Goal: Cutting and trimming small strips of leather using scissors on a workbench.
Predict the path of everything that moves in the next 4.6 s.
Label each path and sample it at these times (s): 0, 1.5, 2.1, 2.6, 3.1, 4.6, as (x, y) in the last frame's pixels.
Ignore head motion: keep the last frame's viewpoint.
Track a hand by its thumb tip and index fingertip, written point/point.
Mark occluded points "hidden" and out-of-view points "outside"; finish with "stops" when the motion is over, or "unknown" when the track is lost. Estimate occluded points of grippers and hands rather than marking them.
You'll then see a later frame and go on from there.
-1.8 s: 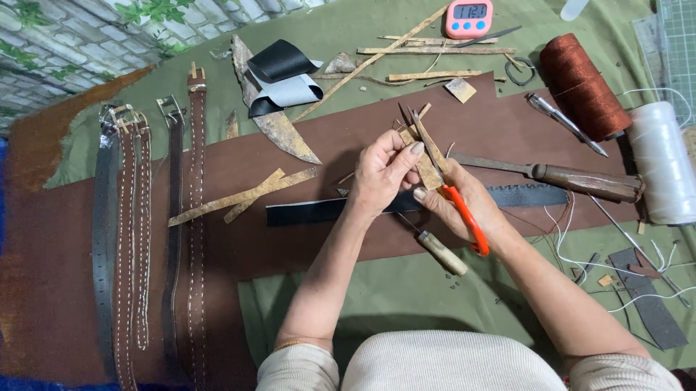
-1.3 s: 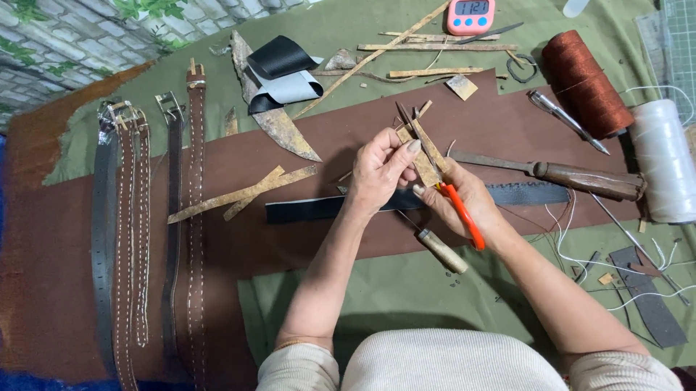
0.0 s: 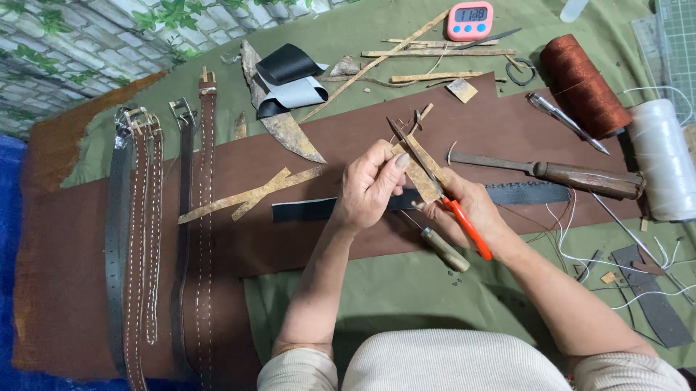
scissors with orange and yellow handles: (439, 189) (629, 151) (498, 168) (478, 167) (511, 153) (451, 193)
small tan leather strip: (424, 164) (474, 157) (438, 171) (436, 183) (442, 163) (365, 133)
short tan leather offcut: (415, 174) (378, 145) stops
left hand: (405, 157)/(402, 179) (477, 152)/(467, 163) (440, 174)/(433, 176) (429, 180)/(436, 164) (423, 175)/(427, 169) (385, 156)/(385, 154)
right hand: (414, 202)/(423, 190) (570, 169)/(579, 135) (460, 197)/(467, 157) (461, 211)/(459, 203) (477, 171)/(473, 145) (422, 224)/(437, 165)

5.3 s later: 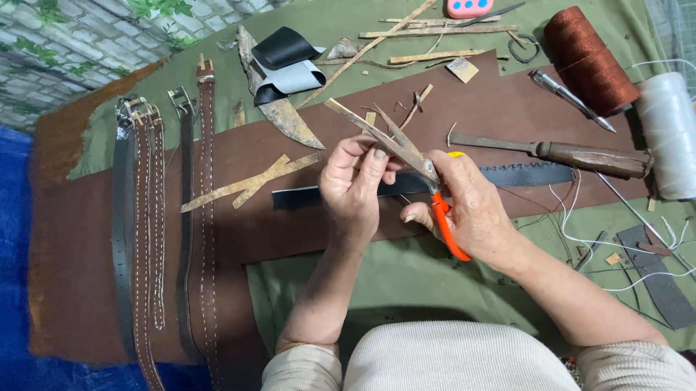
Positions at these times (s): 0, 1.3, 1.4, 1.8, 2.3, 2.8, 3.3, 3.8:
left hand: (382, 148)/(382, 144) (379, 154)/(379, 149) (379, 153)/(379, 149) (378, 153)/(379, 149) (377, 151)/(378, 151) (378, 149)/(379, 153) (365, 148)/(365, 149) (371, 150)/(375, 150)
right hand: (397, 211)/(422, 154) (404, 209)/(420, 172) (402, 206)/(417, 171) (403, 200)/(417, 172) (405, 195)/(415, 170) (409, 194)/(415, 171) (400, 210)/(415, 179) (399, 215)/(416, 175)

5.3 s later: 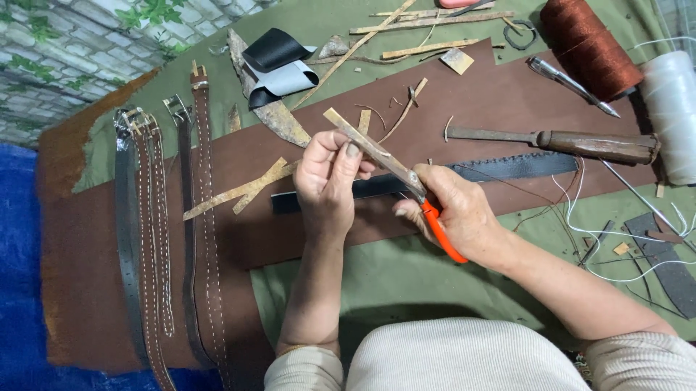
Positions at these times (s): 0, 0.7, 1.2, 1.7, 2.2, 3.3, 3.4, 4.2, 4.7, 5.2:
small tan leather strip: (352, 134) (362, 145) (364, 142) (362, 140) (374, 147) (372, 150) (371, 149) (381, 160) stops
left hand: (352, 143)/(358, 145) (363, 152)/(368, 154) (365, 150)/(371, 151) (363, 148)/(368, 152) (376, 156)/(379, 154) (361, 149)/(366, 150) (361, 148)/(367, 148) (371, 152)/(376, 153) (373, 149)/(380, 155) (357, 147)/(365, 145)

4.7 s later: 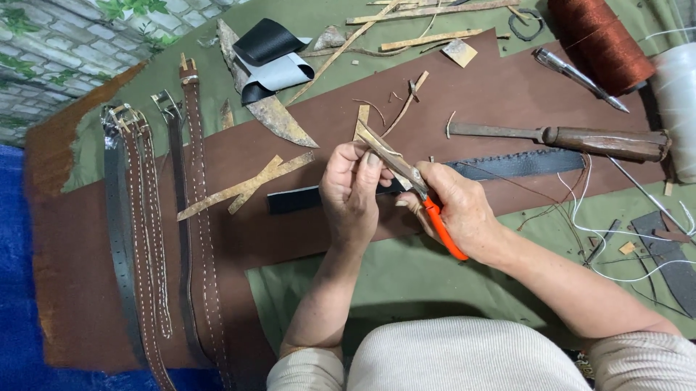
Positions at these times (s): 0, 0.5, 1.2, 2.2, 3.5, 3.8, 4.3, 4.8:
scissors with orange and yellow handles: (418, 181) (415, 185) (416, 184) (418, 184) (425, 170) (434, 169) (479, 117) (470, 134)
small tan leather strip: (383, 160) (382, 165) (388, 165) (397, 171) (412, 161) (418, 157) (411, 147) (417, 155)
left hand: (373, 151)/(381, 157) (356, 149)/(364, 146) (365, 151)/(370, 147) (375, 154)/(380, 154) (393, 136)/(398, 140) (403, 139)/(407, 142) (382, 138)/(386, 143) (401, 158)/(413, 145)
right hand: (400, 199)/(410, 178) (397, 204)/(409, 176) (399, 198)/(406, 177) (398, 200)/(408, 174) (405, 181)/(417, 158) (415, 174)/(419, 161) (452, 142)/(444, 119) (444, 177)/(434, 145)

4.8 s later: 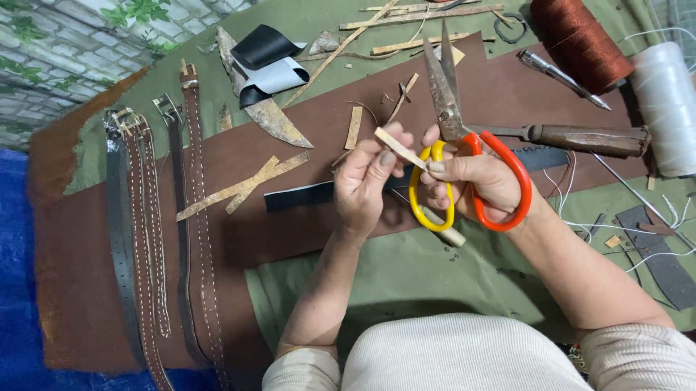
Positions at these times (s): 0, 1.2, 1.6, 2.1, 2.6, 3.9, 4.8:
scissors with orange and yellow handles: (452, 129) (406, 177) (405, 178) (402, 178) stops
small tan leather strip: (402, 150) (352, 149) (355, 151) (355, 151) (355, 155) (355, 153) (352, 149)
left hand: (387, 153)/(399, 140) (354, 154)/(356, 156) (356, 157)/(355, 157) (356, 156)/(355, 157) (355, 157)/(353, 157) stops
right hand: (428, 171)/(419, 140) (384, 218)/(399, 162) (384, 217)/(399, 165) (384, 211)/(399, 170) (387, 206)/(401, 174) (382, 212)/(397, 173) (383, 218)/(397, 168)

